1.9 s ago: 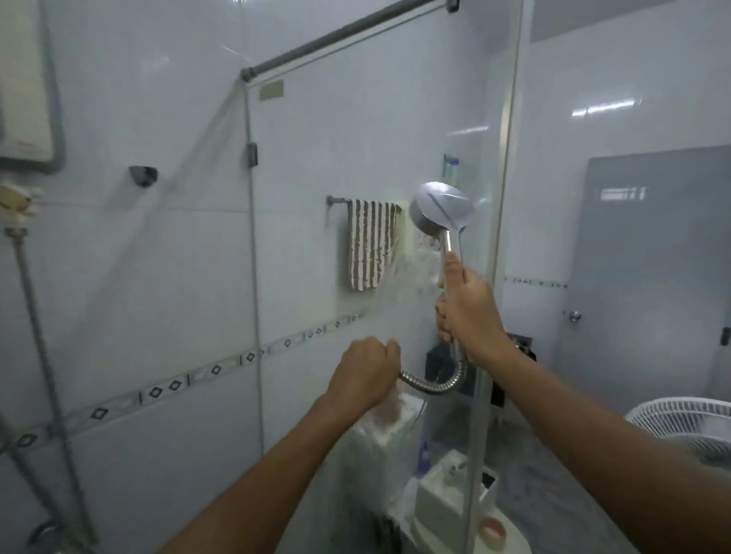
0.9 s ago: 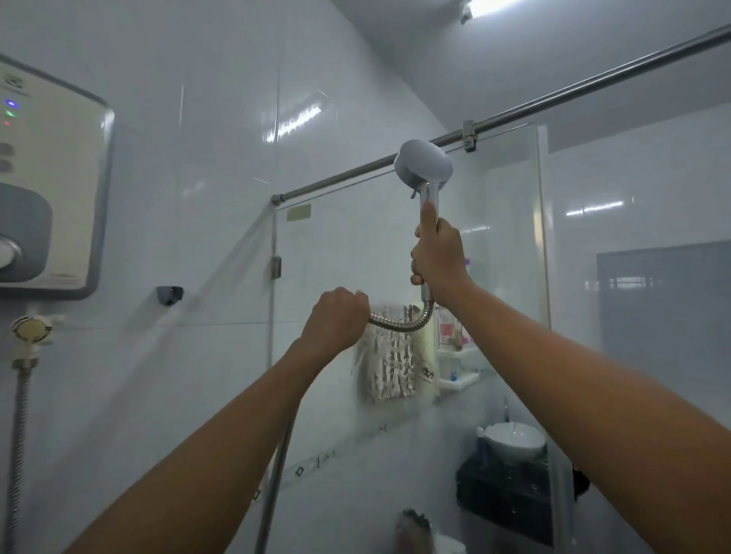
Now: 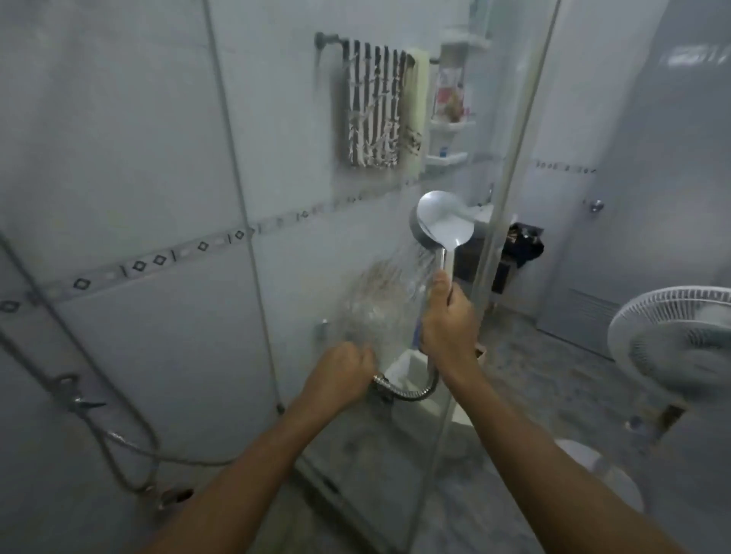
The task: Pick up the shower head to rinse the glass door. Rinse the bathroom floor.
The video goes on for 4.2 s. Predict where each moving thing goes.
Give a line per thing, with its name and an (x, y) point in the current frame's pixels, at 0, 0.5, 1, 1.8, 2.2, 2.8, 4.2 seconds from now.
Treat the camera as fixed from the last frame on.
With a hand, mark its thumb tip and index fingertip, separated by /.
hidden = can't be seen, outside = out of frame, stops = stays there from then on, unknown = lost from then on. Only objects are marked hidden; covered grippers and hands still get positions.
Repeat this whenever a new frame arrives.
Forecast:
chrome handheld shower head: (443, 232) (301, 399) (187, 549) outside outside outside (362, 447)
flexible metal shower hose: (377, 379) outside outside outside outside outside outside
left hand: (365, 345)/(361, 373) outside outside outside outside outside outside
right hand: (440, 272)/(429, 305) (301, 440)/(294, 473) outside outside outside outside (368, 492)/(363, 525)

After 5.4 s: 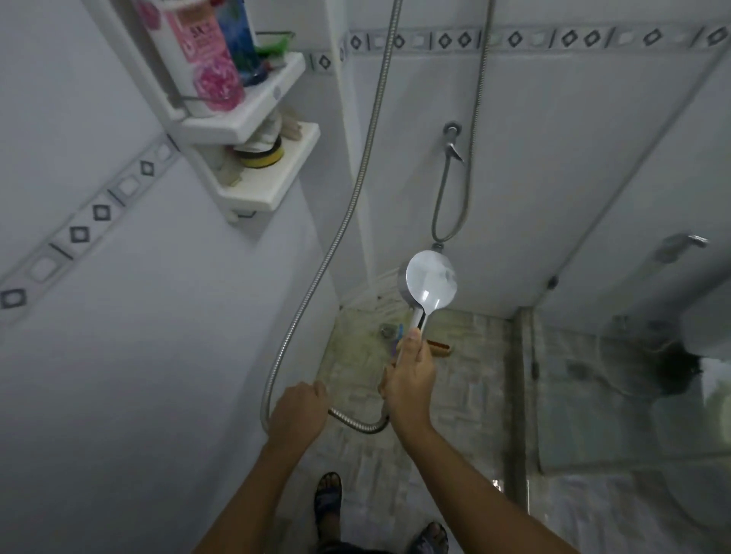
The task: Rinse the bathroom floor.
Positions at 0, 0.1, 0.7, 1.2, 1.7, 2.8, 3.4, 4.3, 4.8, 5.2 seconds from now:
chrome handheld shower head: (428, 290) (412, 294) (398, 299) (407, 248) (397, 202) (430, 218) (434, 190) (418, 246) (478, 318) (430, 349)
flexible metal shower hose: (332, 411) (323, 418) (318, 425) (305, 348) (306, 294) (340, 295) (342, 278) (324, 329) (346, 407) (312, 441)
left hand: (315, 378)/(315, 412) (305, 383)/(305, 417) (298, 389)/(297, 421) (287, 319)/(281, 345) (294, 266)/(288, 288) (332, 273)/(329, 289) (332, 259)/(329, 275) (315, 304)/(312, 326) (332, 378)/(330, 404) (301, 408)/(295, 439)
right hand: (411, 330)/(398, 356) (399, 333)/(387, 361) (387, 339)/(378, 364) (392, 277)/(373, 297) (381, 225)/(363, 240) (411, 244)/(397, 261) (417, 219)/(400, 231) (398, 273)/(380, 288) (450, 350)/(426, 359) (404, 383)/(386, 401)

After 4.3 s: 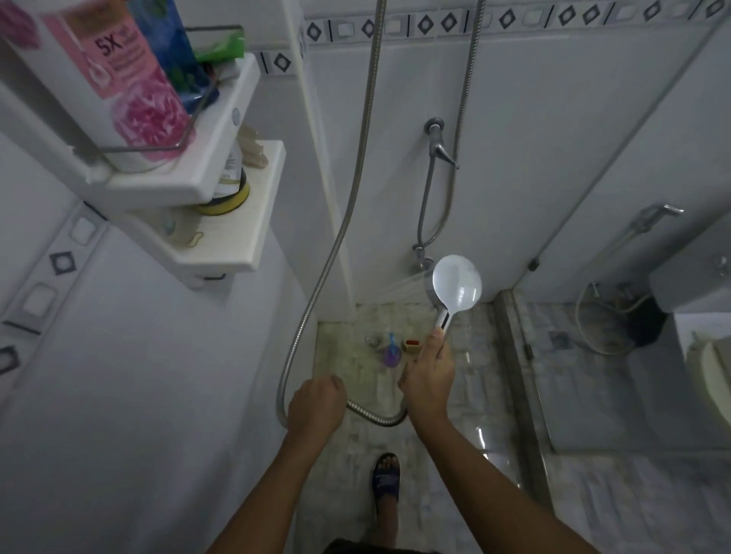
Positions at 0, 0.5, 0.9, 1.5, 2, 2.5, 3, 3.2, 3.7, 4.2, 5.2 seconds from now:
chrome handheld shower head: (452, 292) (561, 384) (511, 431) (478, 467) (653, 529) (694, 460) (588, 315) (574, 294) (542, 281) (531, 226) (469, 180)
flexible metal shower hose: (349, 404) (406, 505) outside outside outside (505, 529) (453, 399) (446, 379) (437, 370) (413, 326) (373, 304)
left hand: (330, 375)/(334, 404) (380, 473)/(385, 506) (353, 523)/outside outside outside (483, 488)/(484, 521) (438, 373)/(436, 385) (436, 351)/(429, 363) (427, 343)/(421, 358) (397, 303)/(393, 315) (354, 279)/(349, 301)
right hand: (436, 330)/(415, 349) (534, 427)/(503, 441) (490, 481)/(469, 506) (464, 519)/(444, 545) outside (658, 501)/(621, 515) (561, 348)/(538, 364) (549, 323)/(525, 341) (527, 308)/(506, 329) (507, 261)/(486, 274) (456, 214)/(435, 227)

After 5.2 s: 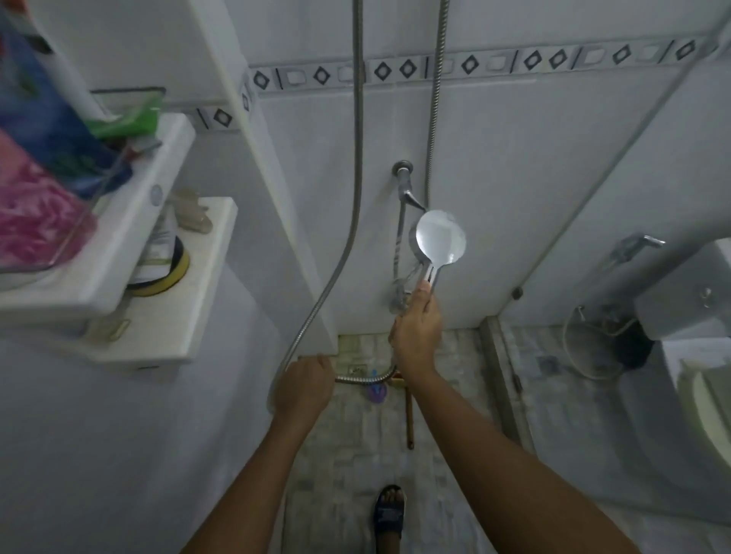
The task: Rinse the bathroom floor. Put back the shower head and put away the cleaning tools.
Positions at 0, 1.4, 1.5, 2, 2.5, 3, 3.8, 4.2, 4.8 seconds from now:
chrome handheld shower head: (437, 247) (420, 308) (432, 303) (542, 214) (530, 140) (538, 108) hidden hidden hidden
flexible metal shower hose: (339, 379) (334, 429) (345, 421) (413, 321) (434, 251) (419, 240) outside outside outside
left hand: (316, 353)/(313, 375) (310, 405)/(314, 434) (323, 395)/(324, 423) (405, 280)/(395, 301) (434, 201)/(424, 234) (410, 210)/(401, 224) outside outside outside
right hand: (425, 284)/(403, 298) (413, 342)/(396, 363) (424, 336)/(406, 359) (522, 247)/(497, 271) (517, 169)/(499, 191) (514, 144)/(497, 162) outside unknown

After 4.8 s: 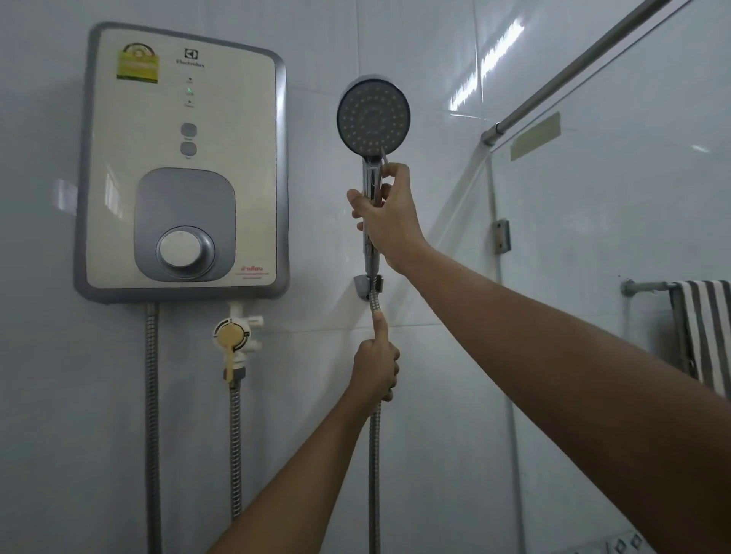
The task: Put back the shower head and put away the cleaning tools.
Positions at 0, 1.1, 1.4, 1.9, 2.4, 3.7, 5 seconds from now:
chrome handheld shower head: (373, 135) (381, 171) hidden hidden hidden hidden hidden
flexible metal shower hose: (376, 377) (376, 446) outside hidden hidden hidden hidden
left hand: (383, 311)/(382, 357) (401, 390)/(389, 412) outside unknown
right hand: (355, 191)/(376, 177) (368, 260)/(392, 240) (350, 489)/(356, 465) outside unknown

